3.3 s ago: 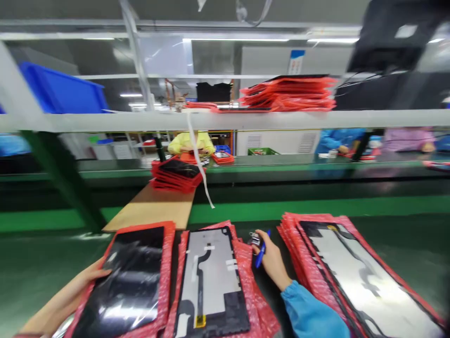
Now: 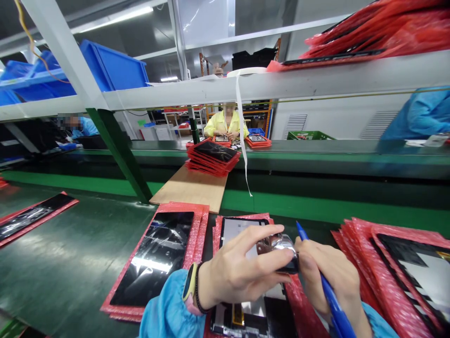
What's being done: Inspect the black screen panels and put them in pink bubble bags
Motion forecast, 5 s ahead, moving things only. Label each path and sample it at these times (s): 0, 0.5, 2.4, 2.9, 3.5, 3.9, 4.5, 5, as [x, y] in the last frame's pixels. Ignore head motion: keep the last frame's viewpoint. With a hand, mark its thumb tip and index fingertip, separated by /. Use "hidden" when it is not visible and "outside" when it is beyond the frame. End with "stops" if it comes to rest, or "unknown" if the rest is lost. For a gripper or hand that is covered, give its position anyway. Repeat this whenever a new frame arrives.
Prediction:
black screen panel: [253, 291] [253, 291] [253, 291] [252, 279] [252, 279] [252, 253] [259, 226] [260, 193]
blue pen: [325, 284] [333, 284] hidden [313, 294] [313, 284] [405, 287] [374, 259] [351, 244]
chrome tally counter: [281, 254] [282, 250] [318, 276] stops
left hand: [285, 283]/[299, 256] [284, 272]/[291, 239] [296, 249]/[294, 236] [220, 271]/[218, 262] [236, 256]/[233, 246] [235, 227]/[232, 211] [233, 201]/[230, 188] [240, 215]/[250, 209]
right hand: [301, 253]/[297, 273] [299, 244]/[297, 264] unknown

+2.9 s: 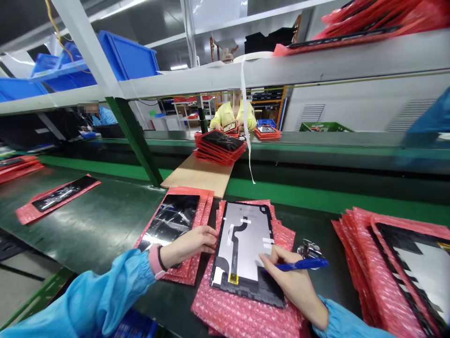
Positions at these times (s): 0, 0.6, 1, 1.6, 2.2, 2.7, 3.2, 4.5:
black screen panel: [247, 250] [248, 249] [248, 226] [254, 202] [258, 174] [281, 204] [276, 205] [235, 174]
blue pen: [301, 266] [302, 257] [381, 257] [353, 231] [337, 220] [360, 222] [359, 235] [305, 236]
left hand: [220, 242]/[219, 236] [235, 231]/[233, 224] [234, 205]/[233, 192] [233, 180]/[232, 171] [239, 194]/[248, 189] [261, 216]/[277, 206] [279, 261]/[281, 246] [187, 180]/[191, 180]
right hand: [260, 256]/[276, 271] [266, 243]/[278, 261] [329, 215]/[316, 219] [291, 206]/[287, 206] [296, 191]/[299, 173] [326, 204]/[305, 203] [322, 216]/[301, 208] [269, 220]/[286, 181]

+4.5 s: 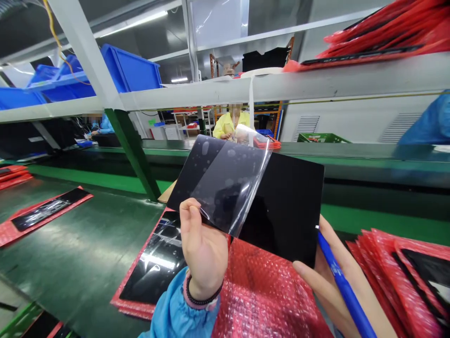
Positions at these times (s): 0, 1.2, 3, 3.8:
black screen panel: [250, 200] [252, 223] [303, 230] [309, 236]
blue pen: [343, 284] hidden hidden [449, 272]
left hand: [192, 206]/[196, 206] [197, 193]/[198, 199] [266, 253]/[267, 258] [236, 219]/[242, 226]

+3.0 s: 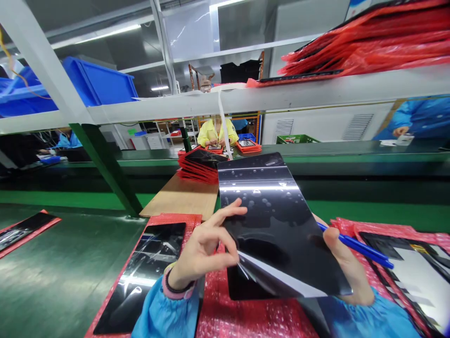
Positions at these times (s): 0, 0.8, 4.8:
black screen panel: [267, 228] [275, 232] [283, 268]
blue pen: hidden [371, 247] [355, 227]
left hand: [236, 255]/[238, 259] [211, 226]/[218, 232] [233, 239]/[237, 206]

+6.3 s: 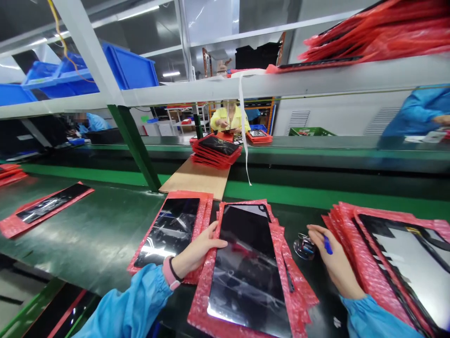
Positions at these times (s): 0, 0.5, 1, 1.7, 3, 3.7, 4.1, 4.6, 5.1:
black screen panel: [247, 268] [223, 242] [175, 229] [182, 213] stops
black screen panel: [254, 210] [254, 210] [254, 210] [254, 210] [253, 239] [226, 215] [234, 204] [281, 183] [280, 196]
pink bubble bag: [246, 277] [216, 252] [175, 237] [181, 218] stops
blue pen: [327, 244] [312, 233] [312, 242] [310, 258] [322, 255] [317, 268] [357, 263] [349, 213] [366, 224]
left hand: [229, 245]/[228, 226] [199, 226]/[200, 194] [164, 221]/[158, 202] [196, 219]/[196, 209] [239, 228]/[237, 218] [204, 216]/[194, 201] [215, 211]/[203, 192] [248, 203]/[259, 195] [287, 244]/[293, 241]
right hand: [309, 230]/[311, 227] [299, 219]/[298, 220] unknown

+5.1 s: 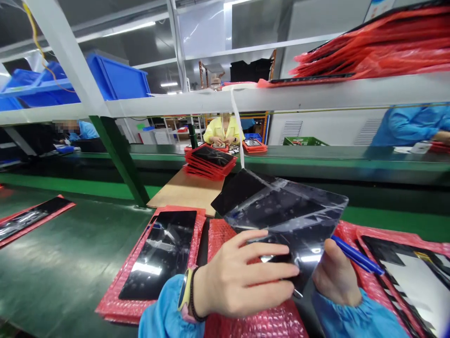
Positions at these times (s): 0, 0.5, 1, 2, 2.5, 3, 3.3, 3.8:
black screen panel: [274, 225] [310, 220] [236, 203] [235, 220] [235, 223] [248, 240] [250, 250] [248, 247]
blue pen: [379, 268] [400, 281] [332, 270] [344, 294] [378, 308] [351, 284] [335, 285] [299, 273]
left hand: [284, 293]/[292, 289] [234, 206]/[232, 211] [180, 212]/[181, 208] [176, 198]/[175, 200] [179, 197]/[179, 203] [194, 203]/[198, 209] [201, 210]/[210, 216] [206, 219]/[213, 224]

